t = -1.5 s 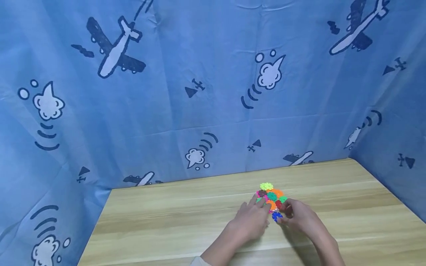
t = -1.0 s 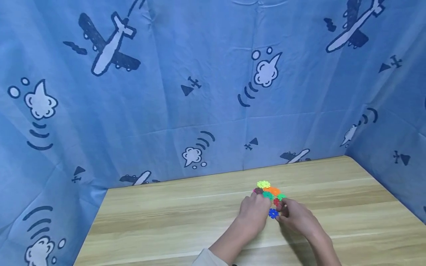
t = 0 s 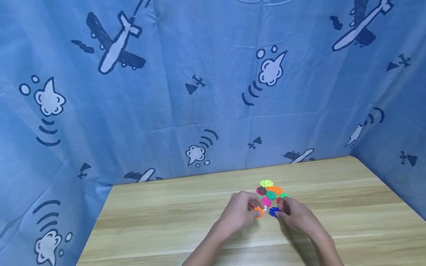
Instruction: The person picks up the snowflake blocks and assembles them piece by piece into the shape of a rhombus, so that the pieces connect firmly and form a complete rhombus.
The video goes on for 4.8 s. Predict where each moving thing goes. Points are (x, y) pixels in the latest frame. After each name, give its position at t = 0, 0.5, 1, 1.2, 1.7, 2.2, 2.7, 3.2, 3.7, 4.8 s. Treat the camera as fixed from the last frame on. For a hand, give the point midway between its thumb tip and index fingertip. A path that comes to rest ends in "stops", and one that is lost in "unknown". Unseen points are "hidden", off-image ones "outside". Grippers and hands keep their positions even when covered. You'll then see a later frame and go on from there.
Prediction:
orange snowflake block: (259, 212) (232, 212) (215, 210) (213, 207) (213, 206) (215, 207) (216, 206) (219, 207) stops
blue snowflake block: (274, 211) (272, 209) (255, 199) (249, 197) (243, 193) (240, 192) (235, 192) (233, 194) (229, 197) (226, 199)
left hand: (269, 212) (242, 210) (224, 205) (221, 202) (221, 201) (223, 203) (225, 201) (227, 202) stops
right hand: (285, 212) (284, 211) (264, 200) (257, 199) (251, 193) (245, 192) (240, 193) (238, 193) (234, 197) (232, 198)

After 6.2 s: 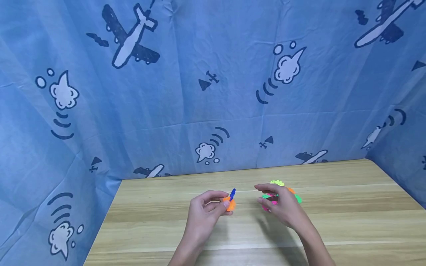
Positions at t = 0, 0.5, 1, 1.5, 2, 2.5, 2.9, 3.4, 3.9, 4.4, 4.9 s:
orange snowflake block: (228, 204) (222, 197) (224, 197) (226, 198) (227, 198) (228, 200) (227, 201) (232, 204) (236, 208) (238, 210) (240, 211)
blue snowflake block: (232, 194) (224, 187) (224, 186) (226, 187) (225, 187) (227, 189) (225, 190) (228, 194) (230, 198) (235, 198) (236, 199)
white snowflake block: hidden (272, 208) (271, 207) (273, 207) (274, 202) (271, 197) (268, 194) (264, 191) (260, 192) (255, 195) (250, 197)
left hand: (237, 198) (229, 194) (231, 195) (233, 195) (233, 195) (235, 197) (235, 199) (238, 203) (241, 206) (244, 207) (246, 208)
right hand: (263, 195) (278, 202) (276, 207) (278, 207) (282, 202) (279, 196) (275, 195) (271, 190) (267, 191) (262, 194) (258, 196)

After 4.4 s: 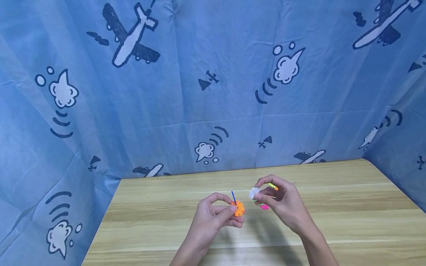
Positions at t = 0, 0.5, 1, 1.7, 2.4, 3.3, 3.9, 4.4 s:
white snowflake block: (254, 194) (250, 196) (245, 199) (244, 200) (243, 197) (241, 197) (243, 198) (242, 201)
right hand: (261, 193) (257, 195) (253, 199) (252, 202) (254, 191) (263, 206) (266, 211) (264, 204)

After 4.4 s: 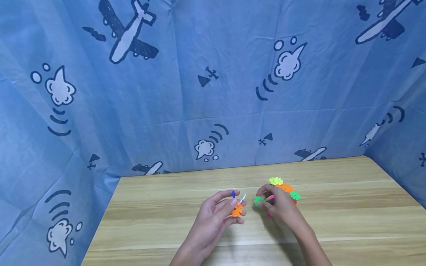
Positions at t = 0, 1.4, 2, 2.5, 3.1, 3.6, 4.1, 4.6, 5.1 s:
blue snowflake block: (234, 196) (239, 199) (241, 201) (241, 202) (239, 204) (238, 206) (239, 208) (240, 207) (238, 204)
white snowflake block: (242, 199) (246, 206) (247, 209) (246, 210) (245, 212) (243, 214) (244, 217) (246, 216) (246, 210)
green snowflake block: (259, 201) (251, 188) (248, 192) (246, 194) (245, 197) (243, 199) (244, 201) (244, 200) (241, 196)
left hand: (247, 198) (251, 202) (252, 203) (252, 203) (251, 204) (250, 207) (252, 208) (252, 207) (252, 204)
right hand: (265, 202) (258, 190) (255, 192) (253, 194) (250, 197) (250, 200) (251, 201) (251, 201) (263, 192)

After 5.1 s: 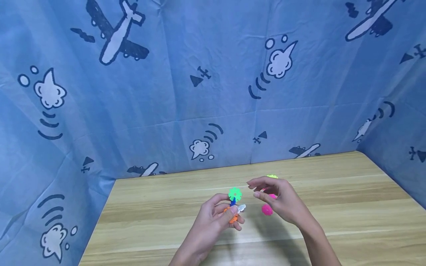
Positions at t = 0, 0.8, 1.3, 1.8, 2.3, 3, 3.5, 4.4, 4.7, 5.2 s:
orange snowflake block: (231, 216) (230, 217) (228, 216) (228, 216) (226, 217) (227, 216) (227, 216) (224, 214) (222, 213) (219, 212)
blue snowflake block: (233, 202) (229, 202) (228, 202) (227, 203) stops
white snowflake block: (241, 208) (238, 206) (237, 206) (236, 206) stops
green snowflake block: (235, 194) (230, 194) (230, 194) stops
pink snowflake block: (267, 210) (269, 211) (271, 214) (259, 209) (254, 203) (249, 197) (244, 197) (240, 200) stops
right hand: (257, 190) (274, 216) (276, 216) (267, 207) (261, 203) (258, 198) (254, 197) (250, 199) (248, 200) (246, 201)

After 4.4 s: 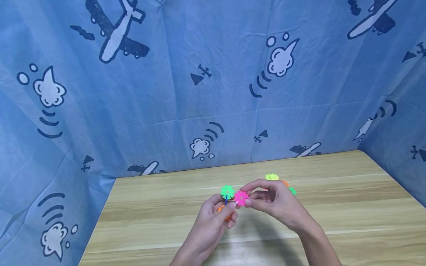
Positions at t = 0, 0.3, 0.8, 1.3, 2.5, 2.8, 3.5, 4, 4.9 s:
orange snowflake block: (224, 213) (222, 212) (220, 211) (220, 213) (225, 215) (226, 216) (228, 220) (228, 223) (228, 225)
blue snowflake block: (226, 200) (225, 201) (225, 202) (225, 203) (225, 207) (226, 207) (228, 211) (230, 213) (232, 216)
white snowflake block: (236, 205) (234, 205) (234, 205) (234, 207) (233, 208) (234, 208) (236, 214) (238, 217) (240, 221)
green snowflake block: (228, 193) (227, 193) (227, 193) (227, 193) (223, 195) (225, 196) (228, 199) (232, 201) (237, 205)
pink snowflake block: (241, 199) (240, 199) (239, 200) (238, 201) (239, 201) (241, 201) (244, 207) (246, 213) (249, 217)
pink snowflake block: hidden hidden hidden hidden (269, 197) (269, 204) (265, 200) (260, 194) (250, 192)
left hand: (244, 200) (244, 201) (242, 201) (244, 201) (235, 196) (235, 196) (241, 199) (241, 200) (244, 203)
right hand: (250, 198) (248, 199) (247, 200) (244, 204) (274, 204) (278, 204) (273, 201) (267, 194) (256, 192)

